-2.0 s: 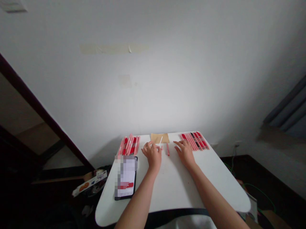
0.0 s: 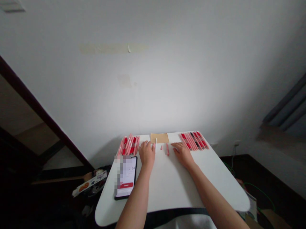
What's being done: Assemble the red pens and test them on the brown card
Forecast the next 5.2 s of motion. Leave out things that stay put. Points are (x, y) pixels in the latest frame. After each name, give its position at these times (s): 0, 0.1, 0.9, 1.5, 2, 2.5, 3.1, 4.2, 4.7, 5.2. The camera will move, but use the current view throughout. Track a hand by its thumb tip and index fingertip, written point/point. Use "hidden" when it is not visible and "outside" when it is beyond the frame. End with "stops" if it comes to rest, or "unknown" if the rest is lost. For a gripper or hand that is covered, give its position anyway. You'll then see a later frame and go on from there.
left hand: (153, 145)/(152, 143) (153, 145)/(153, 144) (154, 145)/(154, 147) (154, 145)/(154, 147) (154, 145)/(154, 147) (154, 146)/(154, 144) (162, 149)/(161, 148) (163, 148)/(163, 148) (165, 149)/(165, 148) (165, 150)/(166, 149)
right hand: (175, 149)/(170, 145) (175, 149)/(170, 146) (174, 149)/(170, 145) (166, 149)/(165, 145) (164, 149)/(163, 145) (168, 145)/(167, 141) (174, 147)/(173, 144) (175, 146)/(173, 145) (173, 147)/(170, 146) (172, 147)/(170, 147)

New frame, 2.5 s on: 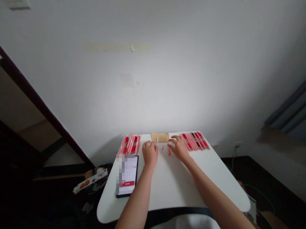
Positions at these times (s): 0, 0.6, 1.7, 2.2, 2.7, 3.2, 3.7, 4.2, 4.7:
left hand: (155, 145)/(155, 143) (163, 149)/(162, 148) (164, 148)/(164, 148) (166, 148)/(166, 148) stops
right hand: (169, 144)/(168, 141) (175, 147)/(174, 144) (176, 146)/(174, 145) (174, 147)/(171, 146) (173, 147)/(171, 146) (171, 149)/(169, 148) (171, 149)/(169, 148) (172, 148)/(170, 148) (174, 145)/(171, 143)

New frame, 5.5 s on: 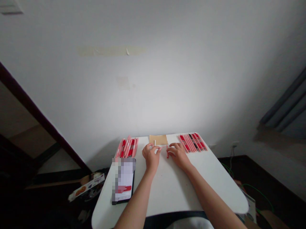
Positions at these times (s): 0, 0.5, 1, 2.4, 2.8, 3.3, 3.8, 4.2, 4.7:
pink pen front barrel: (168, 154) (167, 154) (169, 149) (168, 149) (173, 147) (172, 146) (169, 152) stops
small pink pen tip: (161, 148) (160, 148) (161, 149) (163, 149) (169, 144) (168, 143) (165, 154) stops
right hand: (170, 153)/(167, 151) (169, 152)/(167, 151) (172, 148)/(170, 148) (172, 148)/(169, 147) (173, 147)/(171, 145) (173, 147)/(171, 146) (170, 151)/(167, 151) (172, 151)/(168, 148) (172, 150)/(169, 148)

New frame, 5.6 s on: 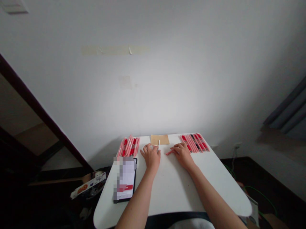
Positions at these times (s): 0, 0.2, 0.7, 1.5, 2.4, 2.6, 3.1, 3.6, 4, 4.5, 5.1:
white pen refill: (159, 144) (160, 144) (162, 144) (164, 145) (164, 149) (165, 150) (164, 151) (164, 150) (164, 148) (165, 144) (165, 144)
pink pen front barrel: (170, 153) (170, 153) (170, 152) (174, 145) (172, 148) (171, 148) (169, 149) (169, 150) (169, 148) (172, 146) (172, 146)
right hand: (173, 150)/(170, 149) (173, 150)/(170, 149) (173, 150)/(170, 150) (178, 145)/(177, 145) (176, 146)/(174, 146) (175, 147)/(173, 147) (173, 148)/(171, 148) (173, 149)/(170, 149) (173, 148)/(171, 148) (176, 146)/(173, 146) (177, 146)/(174, 146)

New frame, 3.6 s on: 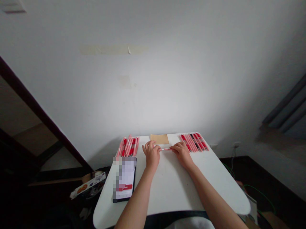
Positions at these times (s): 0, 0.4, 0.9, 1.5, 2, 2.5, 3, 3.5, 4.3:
left hand: (160, 150)/(161, 150) (160, 148)/(159, 145) (155, 150)/(155, 148) (154, 151)/(155, 148) (155, 151)/(156, 148) (156, 150)/(156, 150) stops

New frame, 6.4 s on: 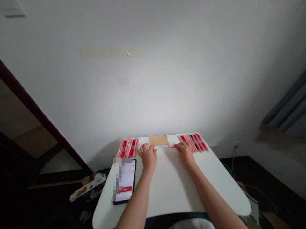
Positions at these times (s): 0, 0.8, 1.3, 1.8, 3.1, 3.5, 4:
pink pen rear barrel: hidden (155, 147) (157, 147) (159, 149) (163, 150) stops
left hand: (155, 150)/(154, 147) (154, 148)/(153, 148) (154, 149)/(154, 148) (156, 151)/(156, 149) (161, 150)/(161, 151) stops

